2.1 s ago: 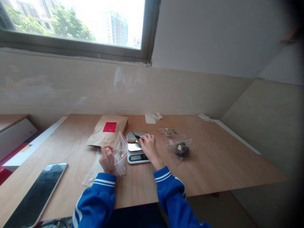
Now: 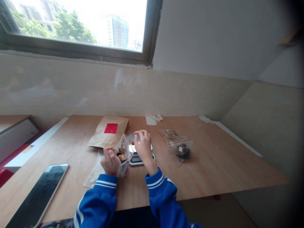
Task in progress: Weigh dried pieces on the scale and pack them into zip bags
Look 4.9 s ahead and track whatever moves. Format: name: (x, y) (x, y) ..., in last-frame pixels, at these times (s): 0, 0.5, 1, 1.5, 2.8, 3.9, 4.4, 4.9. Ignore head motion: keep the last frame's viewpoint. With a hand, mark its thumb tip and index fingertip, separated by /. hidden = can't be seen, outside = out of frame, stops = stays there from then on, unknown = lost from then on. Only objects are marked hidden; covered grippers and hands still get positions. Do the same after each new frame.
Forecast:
clear zip bag with red seal: (123, 156) (123, 156) (123, 156) (122, 159) (146, 161) (146, 164) stops
left hand: (109, 150)/(113, 149) (110, 150)/(113, 150) (110, 150)/(112, 149) (110, 150)/(112, 149) (133, 159)/(132, 154) (130, 160)/(130, 158) (131, 162)/(131, 159) (136, 162)/(133, 158)
right hand: (136, 136)/(134, 135) (137, 142)/(135, 141) (129, 145)/(124, 138) (121, 145)/(117, 139) (160, 157)/(158, 157) (168, 158)/(164, 157) (169, 159)/(165, 158) (166, 160)/(164, 157)

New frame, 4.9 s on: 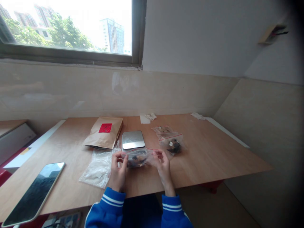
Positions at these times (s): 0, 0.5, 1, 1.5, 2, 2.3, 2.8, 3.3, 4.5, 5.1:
clear zip bag with red seal: (138, 159) (137, 161) (137, 160) (137, 162) (137, 161) (136, 162) (136, 163) (136, 163) (137, 165) (136, 166)
left hand: (127, 157)/(125, 154) (124, 157)/(124, 156) (125, 158)/(125, 156) (127, 157)/(127, 155) (126, 158)/(127, 154) (129, 158)/(128, 155) (129, 159)/(129, 157) (129, 160)/(129, 156) (133, 164)/(134, 161) (133, 162)/(132, 162)
right hand: (155, 153)/(154, 152) (154, 154)/(154, 153) (154, 154)/(153, 152) (151, 154)/(149, 153) (149, 154)/(146, 152) (147, 156)/(145, 152) (146, 155)/(144, 154) (146, 157)/(143, 154) (141, 163)/(138, 163) (137, 160)/(138, 161)

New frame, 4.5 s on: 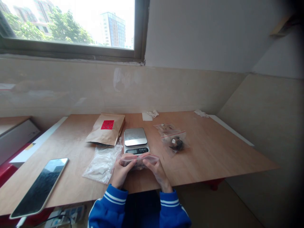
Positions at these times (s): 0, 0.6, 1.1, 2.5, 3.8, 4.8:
clear zip bag with red seal: (139, 161) (138, 163) (138, 163) (151, 168) (178, 154) (181, 155)
right hand: (143, 160)/(141, 159) (140, 157)/(140, 158) (140, 157)/(140, 161) (171, 149)/(161, 157) (184, 154)/(189, 146) unknown

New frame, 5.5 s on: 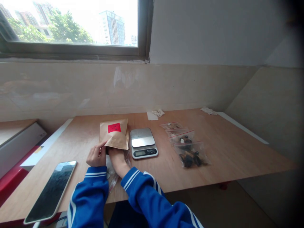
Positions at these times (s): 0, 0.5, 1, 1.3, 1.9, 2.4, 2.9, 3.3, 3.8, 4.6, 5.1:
bunch of pale and dark dried pieces: hidden hidden (114, 148) (120, 151) (138, 136) stops

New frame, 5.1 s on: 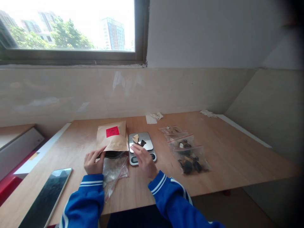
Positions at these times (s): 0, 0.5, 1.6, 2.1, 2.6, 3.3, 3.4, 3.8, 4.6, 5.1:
bunch of tan dried pieces: hidden hidden hidden hidden hidden (135, 155) (138, 151) (137, 148) stops
right hand: (138, 153)/(132, 146) (144, 137)/(140, 134) (147, 143)/(145, 141) (108, 158)/(108, 153) unknown

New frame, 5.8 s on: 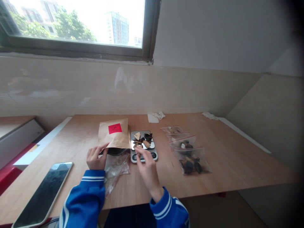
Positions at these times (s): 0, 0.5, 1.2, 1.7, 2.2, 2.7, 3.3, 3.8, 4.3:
small dried piece: (136, 151) (151, 142) (152, 145) stops
left hand: (107, 147)/(107, 144) (106, 147)/(107, 144) (103, 143)/(102, 141) (92, 150)/(94, 140) (97, 151)/(98, 140) (96, 146)/(100, 140) (104, 149)/(105, 146) stops
right hand: (139, 157)/(135, 149) (153, 146)/(152, 139) (164, 156)/(158, 154) (164, 156)/(157, 156) (163, 156)/(157, 157) (159, 160)/(151, 160) (106, 152)/(102, 147) (107, 152)/(104, 145) (107, 156)/(107, 152)

